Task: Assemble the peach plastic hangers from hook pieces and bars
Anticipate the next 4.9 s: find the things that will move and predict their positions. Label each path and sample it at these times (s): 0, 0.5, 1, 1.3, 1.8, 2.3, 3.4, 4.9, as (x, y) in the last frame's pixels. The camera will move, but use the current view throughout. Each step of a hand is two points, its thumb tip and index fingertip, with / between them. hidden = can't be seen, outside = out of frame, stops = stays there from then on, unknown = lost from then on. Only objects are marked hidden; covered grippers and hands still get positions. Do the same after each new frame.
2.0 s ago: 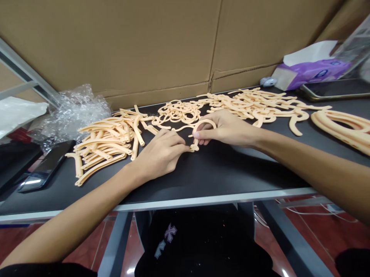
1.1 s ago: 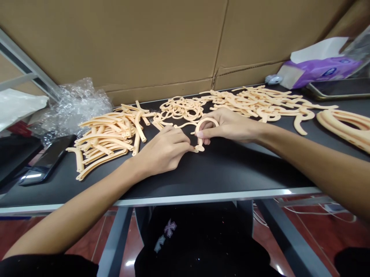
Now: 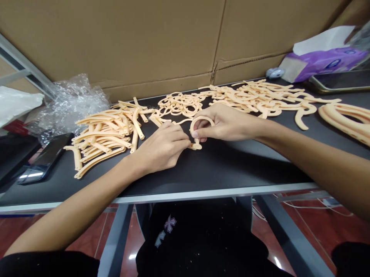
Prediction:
peach plastic hanger hook: (199, 119) (197, 121) (200, 121) (201, 123) (208, 126) (201, 112) (201, 127) (91, 54)
peach plastic hanger bar: (191, 146) (190, 145) (191, 144) (189, 143) (188, 142) (184, 130) (162, 130) hidden
left hand: (187, 145)/(190, 149) (188, 144)/(190, 148) (188, 145)/(190, 147) (186, 142)/(186, 145) (187, 142)/(190, 141) (180, 133)/(185, 131) (184, 134)/(187, 137) (141, 94)/(130, 90)
right hand: (195, 138)/(199, 142) (195, 139)/(197, 142) (194, 137)/(195, 139) (199, 110)/(202, 118) (200, 127)/(192, 131) (211, 94)/(206, 100) (201, 106)/(198, 114) unknown

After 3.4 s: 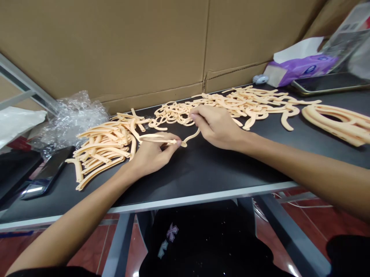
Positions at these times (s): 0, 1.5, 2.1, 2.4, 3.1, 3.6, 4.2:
peach plastic hanger hook: (195, 134) (93, 77) (119, 78) (138, 87) (167, 121) (175, 121) (185, 127)
peach plastic hanger bar: hidden hidden (146, 126) (193, 117) (203, 116) (194, 118) (207, 116)
left hand: (180, 142)/(182, 144) (138, 108)/(128, 104) (137, 110)/(136, 110) (151, 119)/(151, 121) (174, 138)/(165, 145) (177, 143)/(174, 149) (178, 144)/(183, 140)

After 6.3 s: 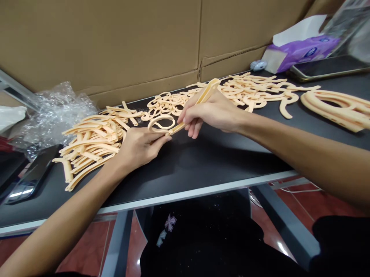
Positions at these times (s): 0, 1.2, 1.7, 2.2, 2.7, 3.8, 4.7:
peach plastic hanger hook: (159, 119) (146, 82) (161, 111) (160, 112) (160, 112) hidden hidden
peach plastic hanger bar: hidden (152, 120) (164, 128) (150, 140) (150, 140) (143, 139) (144, 131)
peach plastic hanger bar: (195, 105) (177, 118) (176, 124) (194, 126) (194, 126) (205, 128) (204, 129)
left hand: (170, 136)/(170, 138) (161, 124)/(162, 127) (163, 135)/(163, 131) (170, 173)/(175, 156) (170, 171)/(175, 156) (194, 130)/(199, 129) (191, 130)/(196, 130)
right hand: (177, 120)/(177, 119) (178, 122)/(188, 129) (180, 126)/(188, 128) (197, 161)/(191, 151) (197, 162)/(191, 153) (198, 109)/(199, 112) (201, 96)/(200, 99)

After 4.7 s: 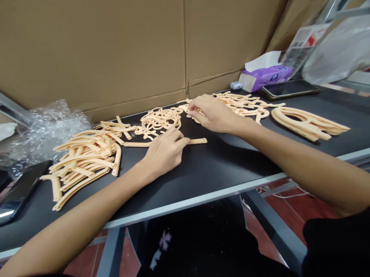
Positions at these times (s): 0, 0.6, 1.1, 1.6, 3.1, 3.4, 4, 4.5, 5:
small peach hooked end piece: hidden (192, 116) (201, 125) (209, 139) (210, 140) (209, 140) (210, 141) (210, 142) hidden
right hand: (190, 113)/(190, 115) (192, 117)/(193, 119) (202, 128)/(202, 130) (206, 136)/(207, 142) (207, 137)/(207, 143) (207, 137)/(209, 143) (207, 138)/(209, 145) (207, 139)/(209, 145) (212, 137)/(215, 143)

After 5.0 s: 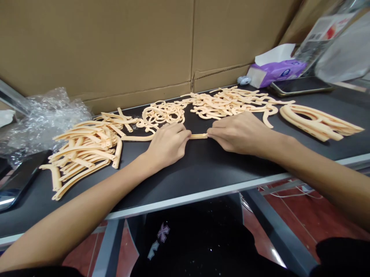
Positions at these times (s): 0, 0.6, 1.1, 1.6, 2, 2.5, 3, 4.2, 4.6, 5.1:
small peach hooked end piece: hidden hidden (214, 131) (221, 129) (224, 128) (221, 130) stops
small peach hooked end piece: hidden hidden hidden hidden (215, 118) (212, 116) (209, 121) (210, 125) stops
right hand: (216, 133)/(218, 139) (212, 131)/(212, 136) (214, 123)/(217, 131) (223, 109)/(227, 122) (235, 108)/(234, 114) (221, 120)/(226, 129) (227, 122)/(225, 126) (228, 127)/(225, 132) stops

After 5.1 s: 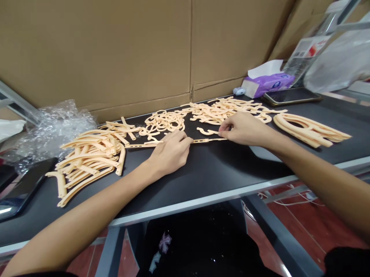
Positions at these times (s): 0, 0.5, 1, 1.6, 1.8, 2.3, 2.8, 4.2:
small peach hooked end piece: (219, 139) (219, 140) (219, 139) (219, 140) (219, 140) (219, 141) hidden (243, 137)
small peach hooked end piece: (209, 132) (208, 134) (207, 132) (205, 131) (205, 131) (204, 119) (194, 138) (189, 151)
left hand: (189, 144)/(190, 146) (188, 144)/(190, 146) (188, 144)/(191, 145) (189, 144)/(191, 146) (189, 144)/(191, 145) (189, 144)/(190, 145) (188, 144)/(192, 145) (198, 151)/(192, 147)
right hand: (225, 134)/(222, 138) (222, 134)/(221, 139) (220, 133)/(220, 137) (216, 131)/(218, 133) (215, 131)/(218, 133) (214, 124)/(210, 121) (205, 138)/(204, 141) (199, 146)/(198, 149)

